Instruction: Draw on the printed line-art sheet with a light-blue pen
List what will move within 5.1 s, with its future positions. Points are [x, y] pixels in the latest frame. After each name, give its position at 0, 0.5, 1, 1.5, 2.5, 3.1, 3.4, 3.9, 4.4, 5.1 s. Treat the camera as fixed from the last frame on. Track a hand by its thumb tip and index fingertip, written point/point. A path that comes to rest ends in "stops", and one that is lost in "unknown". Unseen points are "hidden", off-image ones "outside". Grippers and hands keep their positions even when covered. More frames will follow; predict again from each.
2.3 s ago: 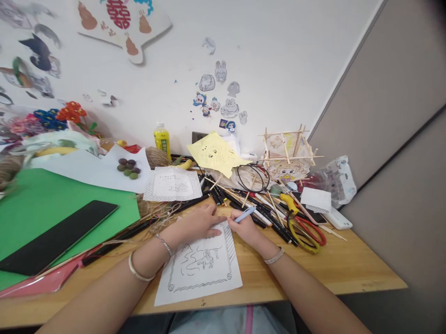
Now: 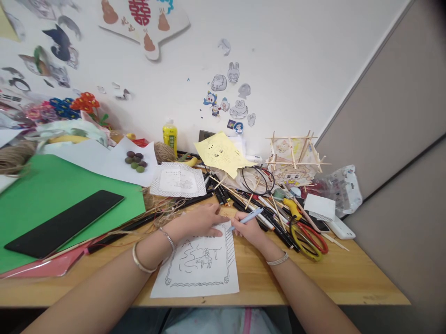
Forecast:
right hand: [231, 219]/[237, 230] [233, 220]/[239, 230] [234, 219]/[241, 228] [232, 219]/[239, 228] [234, 217]/[240, 227] [236, 216]/[241, 224] [236, 216]/[241, 226] [238, 214]/[242, 225] [230, 221]/[237, 232] [232, 221]/[238, 232]

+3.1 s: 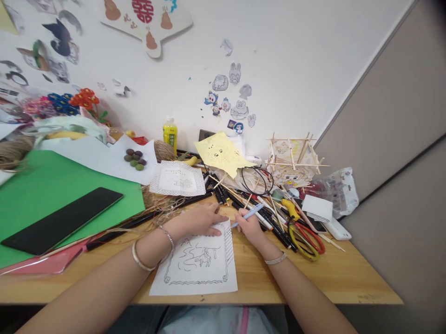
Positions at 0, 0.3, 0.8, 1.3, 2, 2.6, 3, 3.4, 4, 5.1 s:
right hand: [235, 216]/[240, 224] [235, 216]/[240, 226] [237, 214]/[241, 225] [229, 221]/[236, 231] [231, 221]/[236, 231] [234, 215]/[238, 226] [229, 220]/[235, 230] stops

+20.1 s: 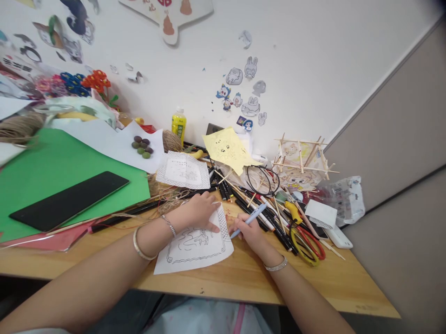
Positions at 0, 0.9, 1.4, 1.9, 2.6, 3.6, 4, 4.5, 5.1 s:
light-blue pen: [250, 218] [245, 222] [251, 220] [247, 224] [246, 224] [246, 224] [250, 220] [268, 209] [258, 212]
white line-art sheet with animal drawing and border: [194, 237] [195, 237] [195, 237] [194, 238] [194, 238] [195, 237] [194, 237] [195, 239] [215, 224]
left hand: [219, 233]/[220, 206] [219, 232]/[220, 206] [220, 232]/[223, 206] [220, 247]/[227, 214] [220, 247]/[228, 214] [221, 248]/[228, 215] [221, 247]/[229, 214] [204, 213]/[201, 203] [220, 193]/[211, 193]
right hand: [234, 220]/[237, 232] [227, 226]/[231, 237] [233, 220]/[239, 231] [230, 226]/[236, 236] [230, 225]/[238, 235] [230, 225]/[236, 236] [234, 221]/[239, 232] [256, 200]/[256, 212] [241, 203]/[238, 209]

